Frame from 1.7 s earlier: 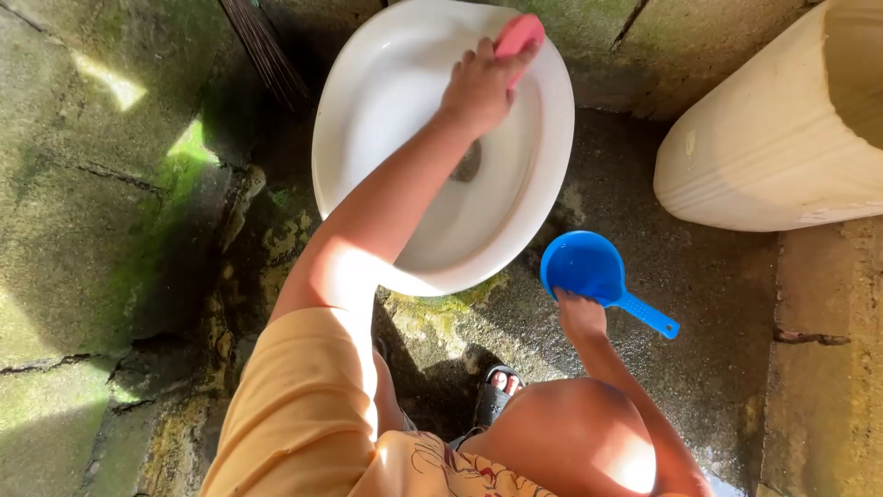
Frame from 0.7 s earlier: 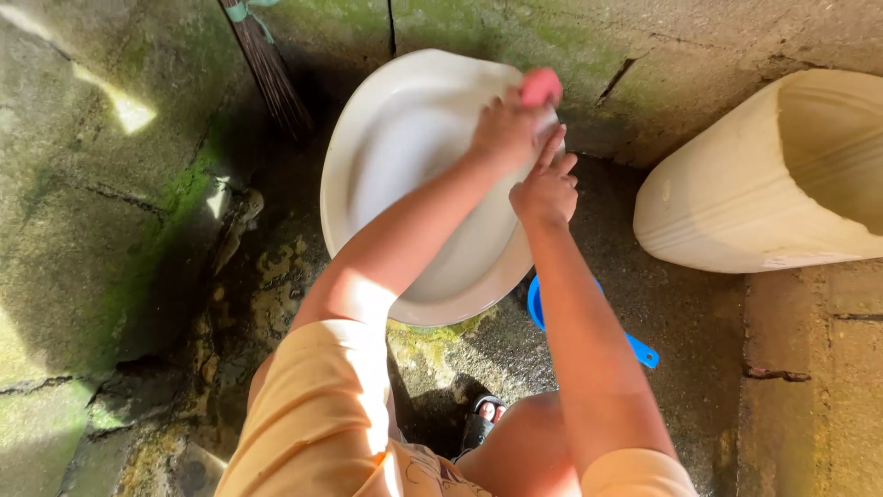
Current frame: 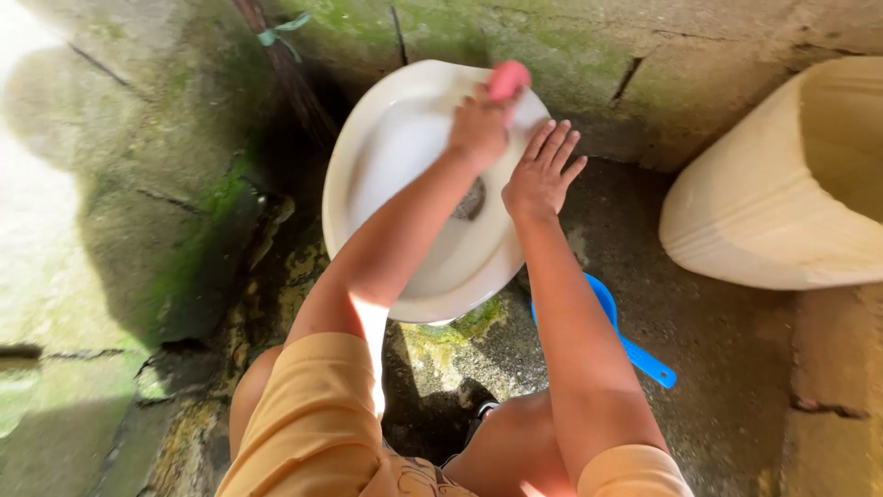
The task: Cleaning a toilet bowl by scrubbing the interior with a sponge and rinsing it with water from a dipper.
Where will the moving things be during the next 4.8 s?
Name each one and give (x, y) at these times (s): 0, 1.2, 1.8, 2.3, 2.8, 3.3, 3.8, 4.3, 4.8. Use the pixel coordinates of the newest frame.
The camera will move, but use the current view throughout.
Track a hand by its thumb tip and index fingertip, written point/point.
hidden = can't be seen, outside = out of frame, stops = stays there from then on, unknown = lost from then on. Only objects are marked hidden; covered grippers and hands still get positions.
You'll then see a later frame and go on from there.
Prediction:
pink scrub brush: (506, 83) (393, 54) (389, 53) (395, 55) (436, 52) (507, 73) (512, 68) (559, 119) (563, 167)
left hand: (497, 122)/(516, 83) (407, 98)/(404, 51) (404, 100)/(401, 49) (410, 103)/(407, 53) (434, 101)/(449, 56) (493, 121)/(519, 80) (502, 120)/(526, 73) (552, 154)/(572, 131) (539, 207)/(578, 181)
right hand: (526, 173)/(551, 126) (516, 130)/(506, 76) (503, 195)/(542, 156) (497, 225)/(543, 194) (495, 228)/(543, 192) (506, 198)/(546, 143) (518, 168)/(564, 123) (528, 166)/(563, 151) (488, 249)/(540, 235)

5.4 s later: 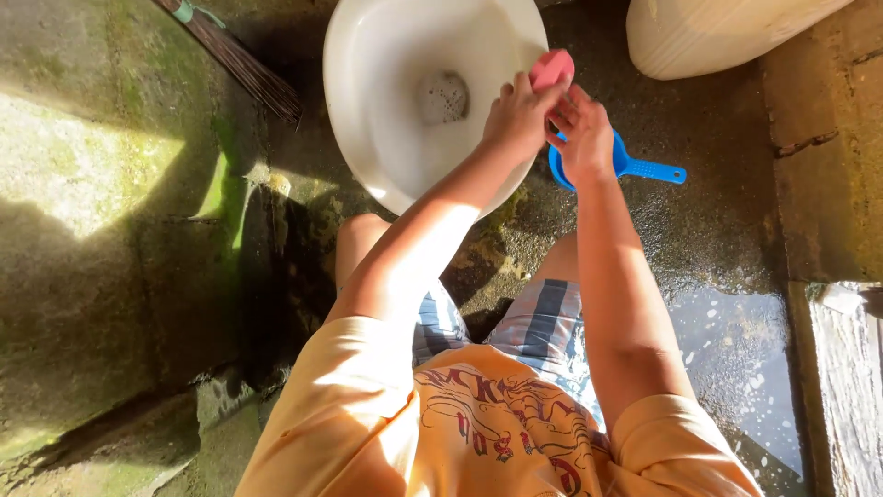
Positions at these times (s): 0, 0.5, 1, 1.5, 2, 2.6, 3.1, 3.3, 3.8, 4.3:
pink scrub brush: (550, 72) (510, 118) (523, 147) (448, 195) (408, 218) (359, 204) (356, 134) (327, 128) (341, 80) outside
left hand: (544, 114)/(566, 77) (509, 160)/(521, 122) (529, 198)/(501, 143) (376, 173)/(369, 124) (350, 146)/(327, 128) (284, 165)/(316, 145) (384, 182)/(340, 146) (382, 171)/(333, 145) (350, 107)/(302, 85) (345, 108)/(314, 94)
right hand: (586, 101)/(567, 83) (516, 112)/(543, 105) (512, 137)/(542, 121) (447, 219)/(454, 168) (410, 246)/(405, 186) (367, 235)/(367, 182) (360, 159)/(360, 120) (336, 154)/(334, 115) (335, 100)/(352, 63) (317, 12)/outside

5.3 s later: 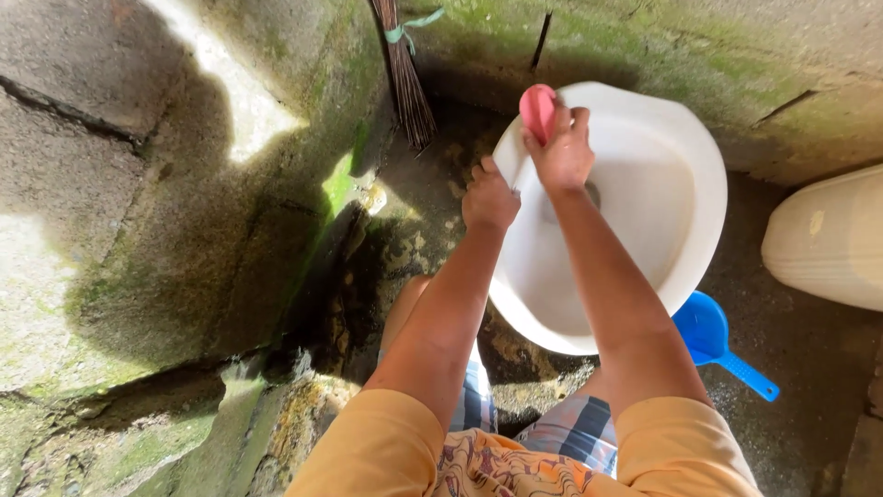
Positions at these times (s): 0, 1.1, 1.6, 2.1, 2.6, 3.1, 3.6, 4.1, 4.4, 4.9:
pink scrub brush: (539, 113) (529, 259) (556, 325) (584, 339) (614, 338) (626, 295) (636, 291) (646, 285) (666, 256) (649, 277)
left hand: (516, 192)/(490, 166) (510, 175)/(493, 163) (507, 256)/(528, 236) (532, 262)/(546, 255) (622, 344)/(625, 312) (629, 317)/(606, 291) (634, 316)/(631, 282) (642, 306)/(626, 285) (669, 275)/(647, 259) (646, 298)/(626, 278)
right hand: (524, 133)/(557, 99) (516, 249)/(527, 251) (532, 312)/(546, 331) (560, 345)/(578, 332) (610, 347)/(614, 316) (694, 286)/(723, 274) (703, 280)/(723, 268) (712, 280)/(724, 267) (709, 279)/(727, 267) (709, 276)/(733, 258)

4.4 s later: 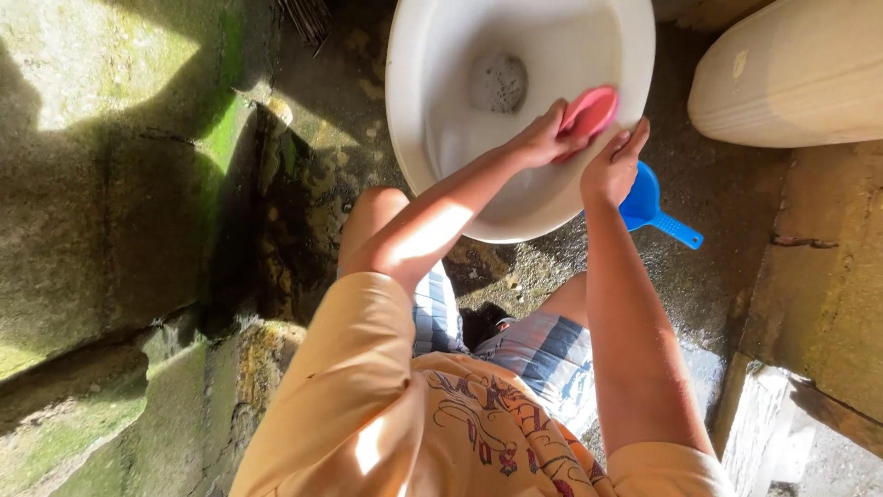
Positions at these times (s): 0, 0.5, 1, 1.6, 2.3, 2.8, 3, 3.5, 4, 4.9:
pink scrub brush: (586, 117) (572, 144) (572, 129) (582, 36) (589, 15) (608, 31) outside (616, 34) outside outside
left hand: (590, 137)/(569, 125) (570, 167)/(549, 150) (567, 152)/(549, 139) (591, 59)/(564, 57) (587, 37)/(568, 27) (610, 55)/(588, 37) (587, 16)/(565, 13) (601, 62)/(588, 46) outside (633, 20)/(603, 4)
right hand: (628, 132)/(646, 116) (629, 128)/(651, 104) (638, 90)/(649, 80) (625, 69)/(660, 32) (596, 89)/(667, 29) (602, 73)/(673, 38) (599, 88)/(666, 40) (601, 81)/(667, 37) (599, 85)/(665, 39) (604, 88)/(660, 20)

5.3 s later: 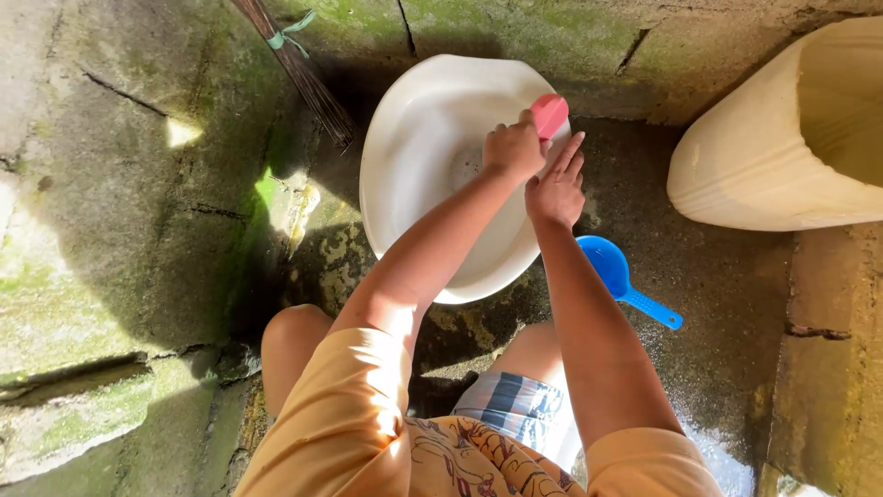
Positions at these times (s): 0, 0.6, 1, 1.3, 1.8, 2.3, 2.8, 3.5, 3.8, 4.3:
pink scrub brush: (548, 117) (547, 140) (518, 93) (514, 84) (530, 84) (506, 72) (469, 71) (419, 63) (417, 70) (411, 60)
left hand: (548, 143)/(528, 129) (546, 166)/(529, 156) (524, 116)/(505, 112) (518, 107)/(498, 95) (529, 108)/(514, 98) (506, 93)/(493, 86) (477, 91)/(459, 88) (442, 83)/(422, 88) (433, 89)/(419, 94) (426, 79)/(408, 83)
right hand: (536, 178)/(581, 138) (548, 168)/(581, 140) (533, 176)/(572, 132) (533, 162)/(569, 116) (529, 150)/(565, 108) (529, 146)/(564, 103) (527, 146)/(534, 97) (530, 147)/(531, 100) (527, 134)/(521, 83) (512, 122)/(481, 67)

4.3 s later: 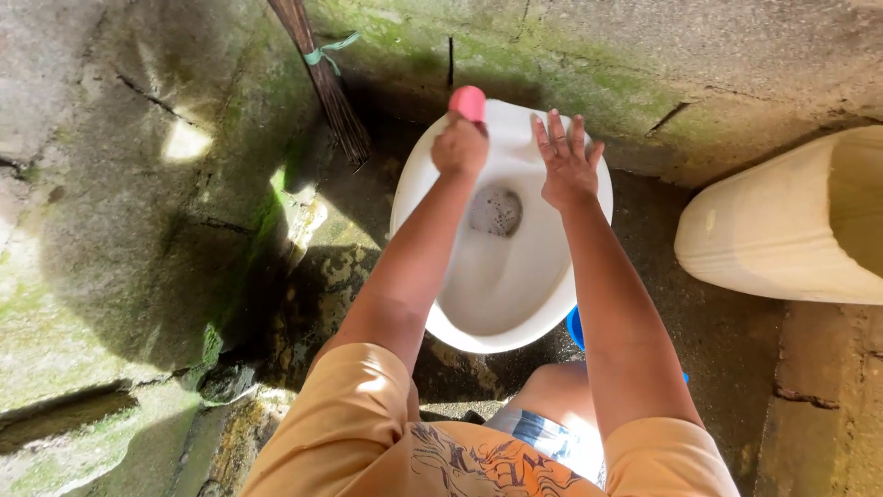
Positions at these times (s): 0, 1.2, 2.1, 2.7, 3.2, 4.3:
pink scrub brush: (466, 105) (633, 182) (631, 259) (590, 309) (556, 313) (454, 286)
left hand: (480, 126)/(458, 126) (619, 200)/(627, 166) (615, 278)/(618, 254) (582, 332)/(574, 305) (568, 338)/(545, 321) (461, 299)/(443, 300)
right hand: (559, 179)/(537, 123) (579, 256)/(625, 240) (554, 306)/(607, 289) (638, 330)/(593, 292) (637, 316)/(592, 281) (519, 313)/(518, 323)

